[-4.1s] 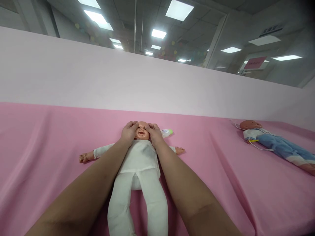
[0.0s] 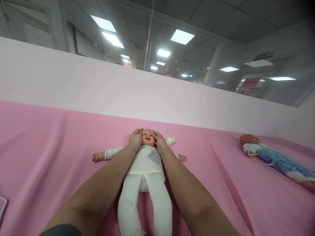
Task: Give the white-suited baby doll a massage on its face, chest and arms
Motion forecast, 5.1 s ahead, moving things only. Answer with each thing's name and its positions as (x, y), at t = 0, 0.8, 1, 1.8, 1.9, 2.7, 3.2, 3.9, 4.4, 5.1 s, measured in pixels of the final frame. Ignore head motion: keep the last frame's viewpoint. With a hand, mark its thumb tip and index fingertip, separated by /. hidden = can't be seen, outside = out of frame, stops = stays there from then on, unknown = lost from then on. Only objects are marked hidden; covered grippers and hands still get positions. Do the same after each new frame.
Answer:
right hand: (152, 134)/(152, 131) (153, 133)/(153, 131) (153, 134)/(153, 130) (152, 137)/(153, 130) (153, 136)/(153, 130) (153, 136)/(153, 129) (150, 135)/(153, 130) (154, 133)/(153, 130) (149, 140)/(153, 130) (149, 139)/(154, 129)

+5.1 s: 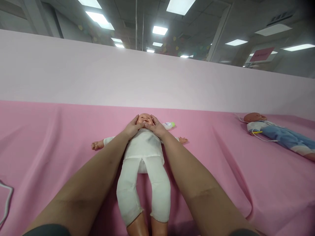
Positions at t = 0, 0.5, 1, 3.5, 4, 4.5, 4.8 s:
left hand: (145, 121)/(139, 115) (139, 117)/(140, 115) (145, 124)/(139, 115) unknown
right hand: (146, 124)/(151, 115) (149, 121)/(151, 115) (146, 124)/(151, 115) (168, 124)/(170, 122) (175, 120)/(174, 118) (173, 121)/(171, 119) (173, 121)/(170, 119)

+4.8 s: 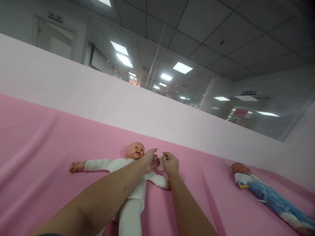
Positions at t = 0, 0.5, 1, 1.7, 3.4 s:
left hand: (157, 149)/(158, 154) (158, 147)/(160, 152) (140, 139)/(146, 144) (140, 146)/(146, 152) (140, 143)/(143, 150)
right hand: (165, 156)/(162, 153) (164, 156)/(162, 153) (162, 150)/(162, 144) (126, 181)/(134, 157) (119, 189)/(136, 155)

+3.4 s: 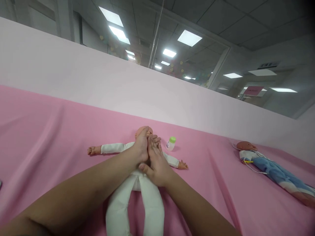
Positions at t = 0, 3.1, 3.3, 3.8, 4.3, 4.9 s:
left hand: (149, 127)/(154, 134) (158, 132)/(163, 137) unknown
right hand: (136, 168)/(147, 138) (146, 166)/(151, 138) (148, 164)/(153, 138) (133, 193)/(124, 179) (146, 155)/(151, 147) (152, 154)/(150, 155)

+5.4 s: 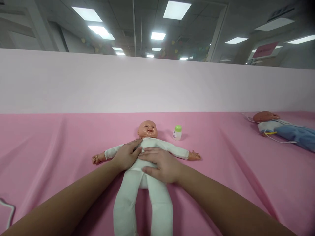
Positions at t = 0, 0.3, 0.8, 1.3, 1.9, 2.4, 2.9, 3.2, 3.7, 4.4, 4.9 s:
left hand: (142, 148)/(142, 139) (142, 148)/(143, 140) (160, 185)/(170, 167) (144, 150)/(143, 140) (140, 147)/(142, 139) (148, 161)/(153, 148) (147, 154)/(150, 145) (141, 147)/(142, 139) (140, 148)/(142, 140) (148, 165)/(157, 160) (143, 150)/(141, 140)
right hand: (142, 170)/(137, 159) (151, 152)/(151, 140) (158, 143)/(154, 140) (156, 149)/(151, 143) (146, 161)/(143, 149) (156, 147)/(155, 139) (159, 145)/(155, 140) (151, 161)/(144, 155) (150, 153)/(149, 141) (152, 149)/(154, 139) (155, 148)/(152, 143)

